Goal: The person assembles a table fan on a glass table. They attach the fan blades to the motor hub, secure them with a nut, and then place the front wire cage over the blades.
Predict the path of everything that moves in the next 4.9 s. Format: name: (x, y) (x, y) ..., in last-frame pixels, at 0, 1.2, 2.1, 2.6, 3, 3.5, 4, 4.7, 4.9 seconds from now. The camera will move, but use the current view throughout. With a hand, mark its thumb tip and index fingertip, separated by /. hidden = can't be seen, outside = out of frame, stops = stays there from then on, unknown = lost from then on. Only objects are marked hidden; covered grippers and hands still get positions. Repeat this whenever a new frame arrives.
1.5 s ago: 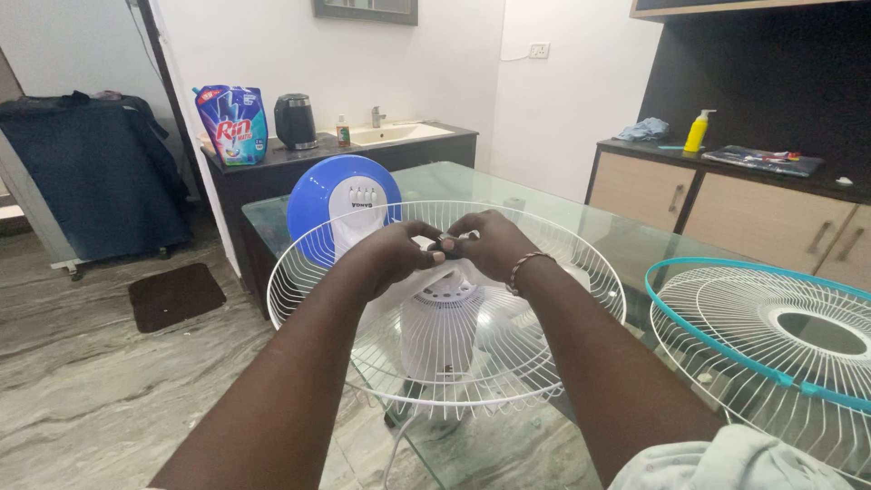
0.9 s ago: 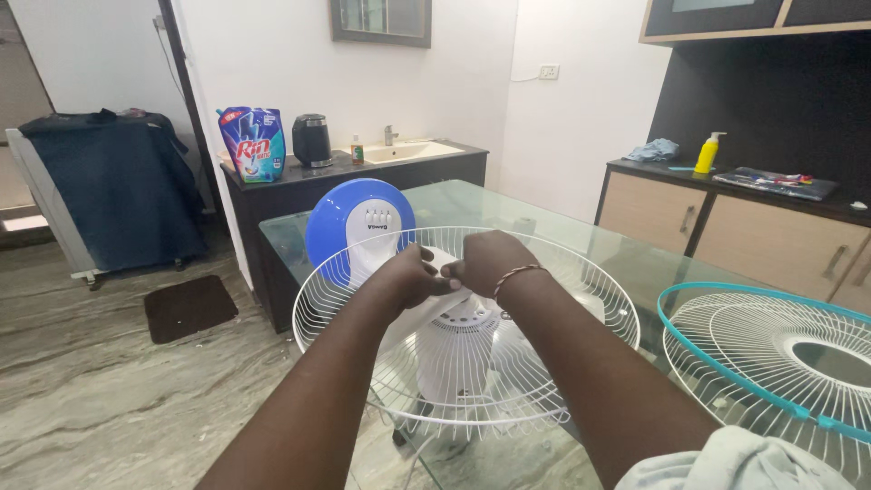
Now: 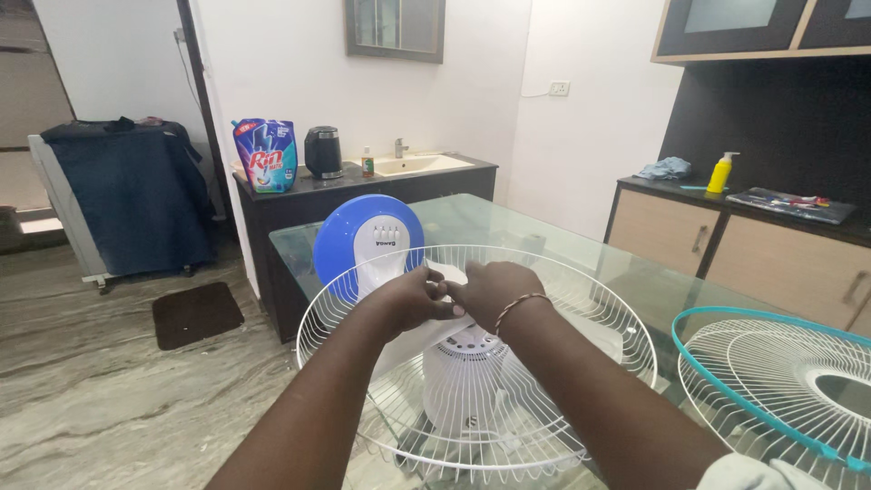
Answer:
black blade nut: hidden hidden hidden (473, 293) (480, 312) stops
left hand: (464, 316)/(439, 281) (462, 320)/(452, 284) (467, 318)/(461, 294) (465, 320)/(447, 290) (460, 320)/(438, 291) (527, 322)/(516, 291) (712, 428)/(722, 375) outside/(840, 440) outside/(852, 459)
right hand: (451, 286)/(476, 293) (456, 284)/(487, 305) (465, 284)/(503, 304) (464, 299)/(484, 299) (495, 338)/(510, 334) (544, 330)/(554, 330) (702, 434)/(723, 405) outside/(850, 458) outside

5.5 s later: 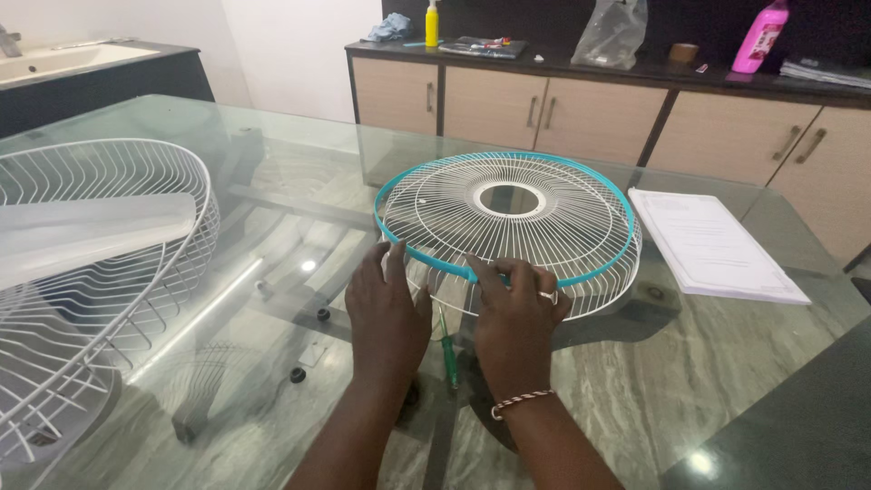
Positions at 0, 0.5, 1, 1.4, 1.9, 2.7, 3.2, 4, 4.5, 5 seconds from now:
teal plastic guard ring: (505, 218) (457, 198) (415, 186) (452, 219) (475, 203) (241, 178) outside outside outside outside
left hand: (429, 292)/(402, 243) (375, 256)/(373, 232) (373, 273)/(356, 243) (365, 282)/(354, 250) (383, 285)/(332, 216) (11, 322)/outside outside outside outside outside
right hand: (487, 296)/(468, 264) (465, 300)/(448, 268) (473, 296)/(484, 254) (554, 282)/(597, 264) (580, 276)/(584, 261) (408, 240)/(413, 222) (244, 206)/(264, 176) (120, 211)/(154, 168) (164, 215)/(202, 174) (175, 222)/(218, 187)

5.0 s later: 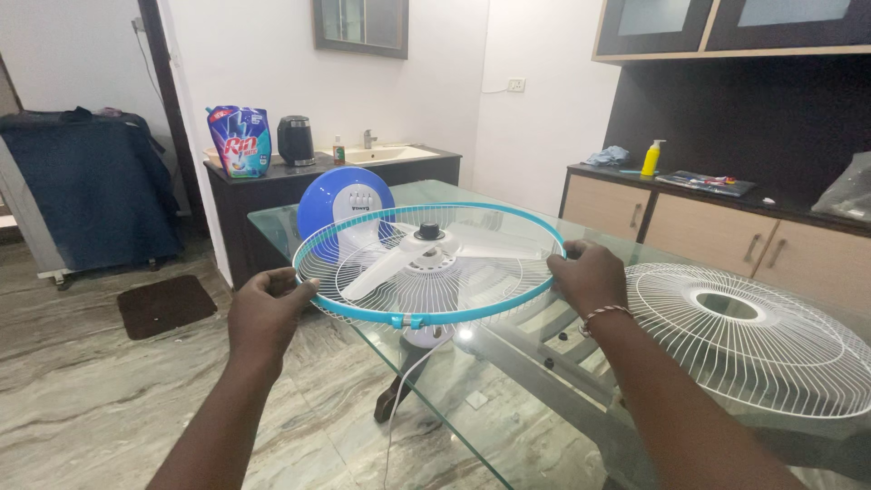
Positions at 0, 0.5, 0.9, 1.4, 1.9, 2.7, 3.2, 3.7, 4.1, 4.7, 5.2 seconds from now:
teal plastic guard ring: (429, 261) (432, 262) (433, 258) (433, 260) (438, 262) (430, 267) (430, 272) (434, 292) (441, 296) (441, 298) (448, 300)
left hand: (315, 284)/(291, 276) (321, 283)/(309, 262) (338, 308)/(334, 274) (333, 307)/(321, 274) (305, 257)/(303, 262) (302, 258)/(291, 265) (302, 259)/(294, 268) (308, 247)/(301, 251) (323, 242)/(321, 242) (339, 229)/(335, 234) (326, 237)/(316, 237)
right hand: (552, 258)/(568, 246) (553, 258)/(564, 259) (561, 254)/(567, 253) (563, 260)/(572, 250) (564, 258)/(573, 246) (559, 254)/(569, 243) (551, 242)/(562, 238) (525, 230)/(538, 233) (512, 216)/(519, 218) (513, 224)/(518, 225) (517, 232)/(523, 234)

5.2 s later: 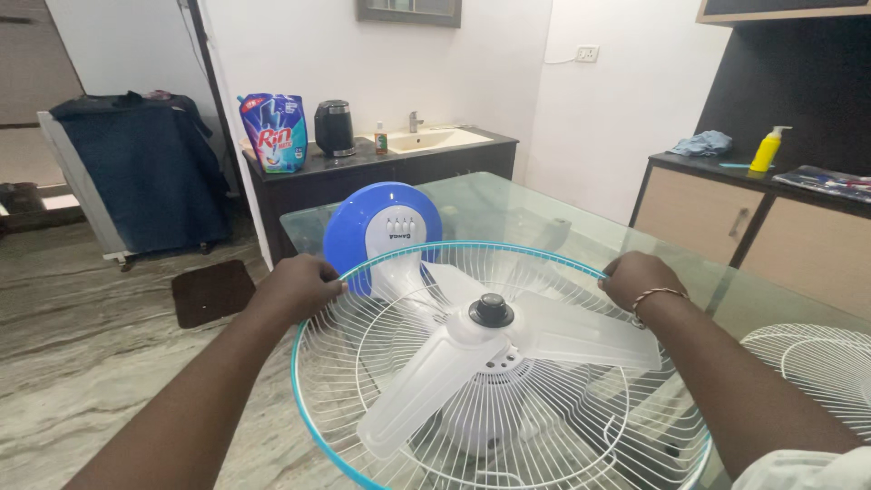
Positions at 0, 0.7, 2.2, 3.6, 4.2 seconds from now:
teal plastic guard ring: (501, 378) (457, 407) (507, 397) outside outside
left hand: (344, 289)/(333, 284) (319, 311)/(314, 319) (393, 261)/(410, 269) outside outside
right hand: (601, 283)/(607, 282) (610, 296)/(624, 310) (493, 345)/(491, 313) outside outside

